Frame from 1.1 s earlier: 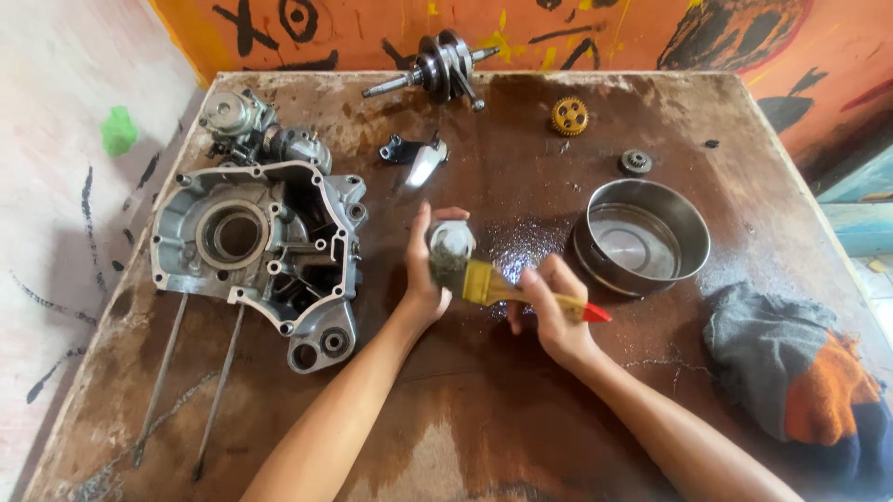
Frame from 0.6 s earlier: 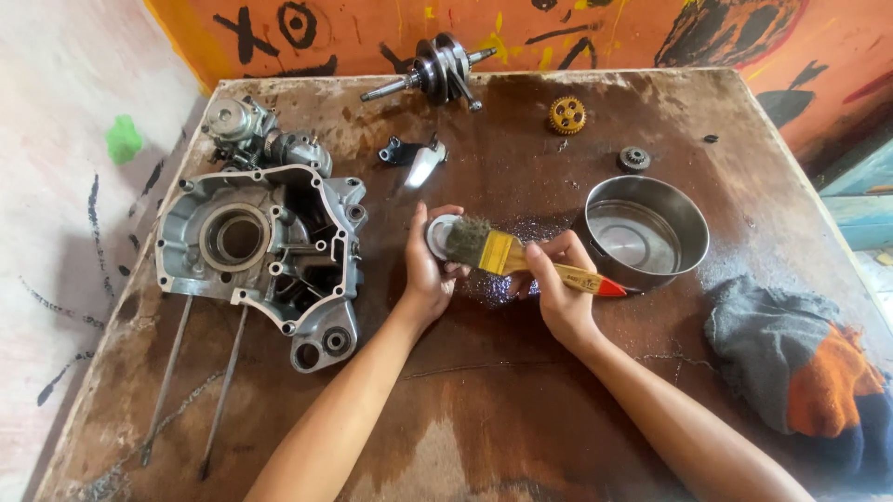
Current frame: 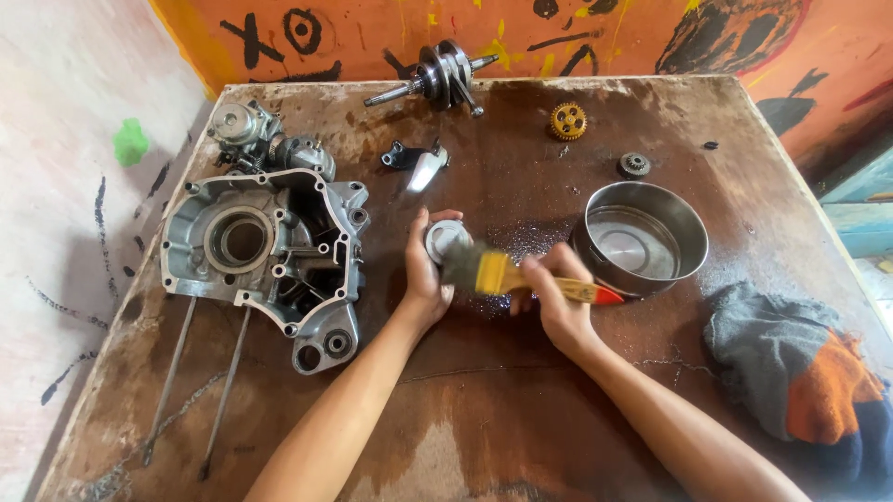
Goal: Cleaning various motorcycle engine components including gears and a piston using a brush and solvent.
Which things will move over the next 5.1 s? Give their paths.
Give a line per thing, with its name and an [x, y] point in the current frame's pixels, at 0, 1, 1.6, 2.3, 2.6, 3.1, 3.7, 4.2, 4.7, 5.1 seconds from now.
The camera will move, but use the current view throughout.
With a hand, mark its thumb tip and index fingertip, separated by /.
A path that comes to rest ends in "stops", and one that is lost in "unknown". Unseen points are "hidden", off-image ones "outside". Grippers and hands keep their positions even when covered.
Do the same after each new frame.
silver metal piston: [448, 241] [452, 248] [453, 247] [460, 250] [457, 249] [458, 244] [466, 241] stops
yellow paintbrush with red tip: [527, 279] [534, 265] [529, 270] [540, 264] [542, 263] [541, 261] [532, 280] [531, 270] stops
left hand: [420, 213]/[458, 218] [428, 215]/[462, 222] [433, 218]/[465, 224] [442, 222]/[471, 224] [434, 228]/[474, 222] [437, 225]/[466, 198] [449, 219]/[469, 194] [449, 221]/[474, 211] [443, 220]/[465, 206] [454, 221]/[467, 198]

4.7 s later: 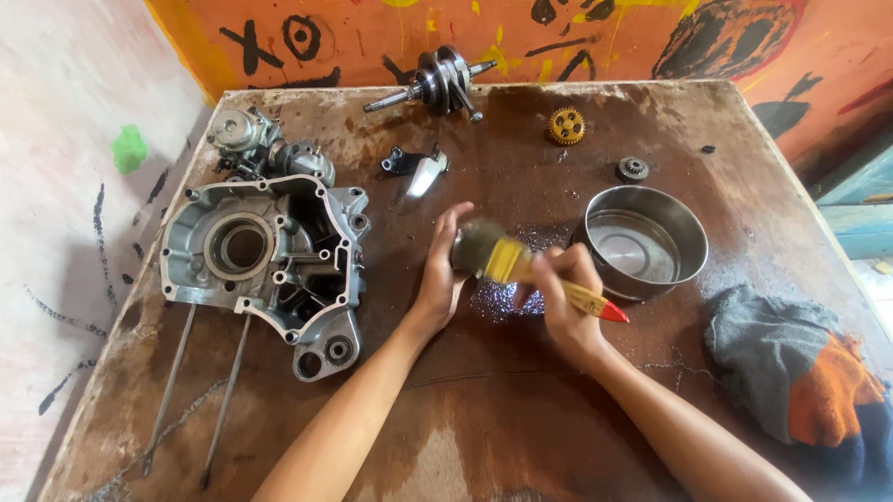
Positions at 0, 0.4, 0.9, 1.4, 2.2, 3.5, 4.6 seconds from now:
left hand: [447, 221]/[468, 207] [457, 222]/[470, 199] [448, 215]/[472, 225] [456, 217]/[470, 226] [449, 216]/[462, 229] [449, 222]/[478, 230] [448, 220]/[474, 218]

